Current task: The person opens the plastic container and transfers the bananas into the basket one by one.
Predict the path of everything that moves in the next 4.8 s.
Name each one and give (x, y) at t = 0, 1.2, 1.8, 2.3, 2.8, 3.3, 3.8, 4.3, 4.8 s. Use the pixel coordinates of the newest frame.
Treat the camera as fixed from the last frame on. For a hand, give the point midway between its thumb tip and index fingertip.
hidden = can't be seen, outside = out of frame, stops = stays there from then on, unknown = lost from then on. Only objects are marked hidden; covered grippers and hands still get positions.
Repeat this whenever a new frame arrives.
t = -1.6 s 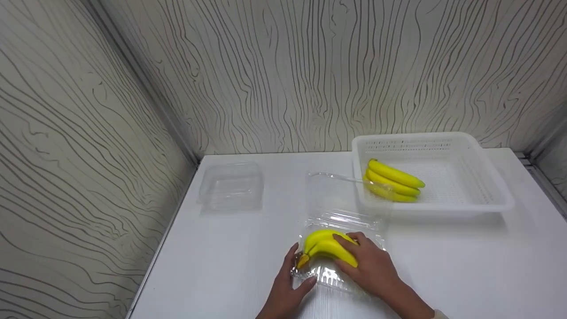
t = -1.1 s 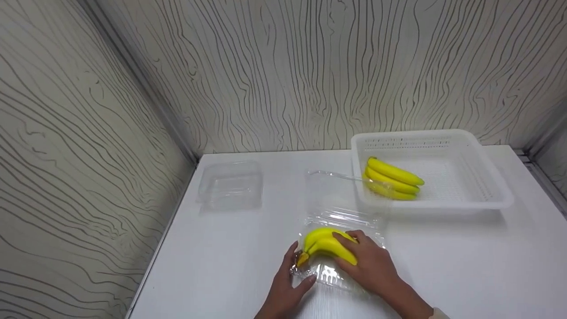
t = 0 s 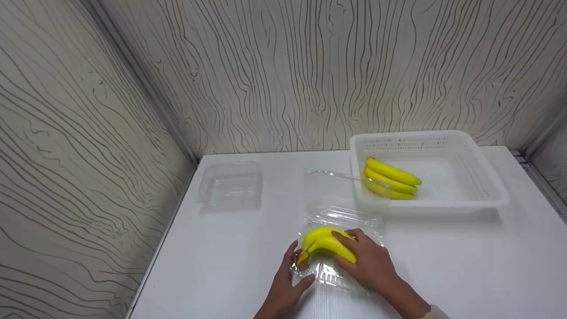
yellow banana bunch: (330, 244) (330, 244) (331, 241) (335, 235) (338, 233) (350, 226) (373, 215) (397, 201) (436, 179)
right hand: (340, 252) (339, 252) (340, 247) (344, 242) (347, 239) (358, 231) (381, 220) (410, 207) (450, 187)

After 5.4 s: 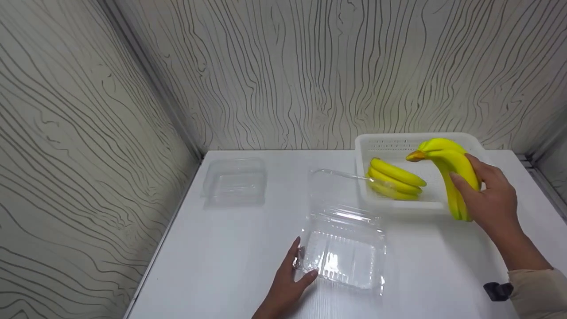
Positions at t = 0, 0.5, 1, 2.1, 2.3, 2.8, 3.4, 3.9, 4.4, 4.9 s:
yellow banana bunch: (453, 165) (447, 152) (437, 159) (428, 173) (427, 173) (426, 172) (427, 172) (427, 173) (433, 175) (433, 175)
right hand: (467, 171) (463, 157) (452, 162) (437, 180) (438, 179) (439, 179) (437, 179) (439, 180) (436, 175) (415, 192)

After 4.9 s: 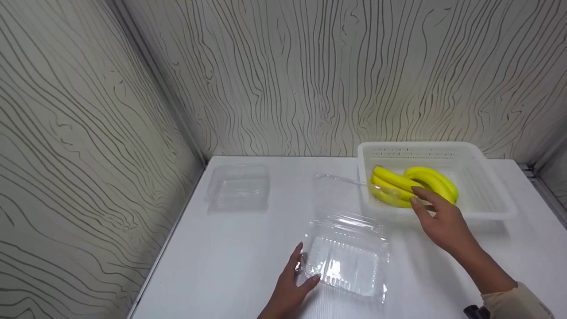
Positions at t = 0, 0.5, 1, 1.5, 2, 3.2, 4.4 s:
left hand: (317, 264) (317, 264) (316, 264) (313, 267) (303, 263) (310, 268) (311, 273)
right hand: (416, 200) (398, 206) (389, 226) (385, 257) (390, 266) (393, 270) (393, 271)

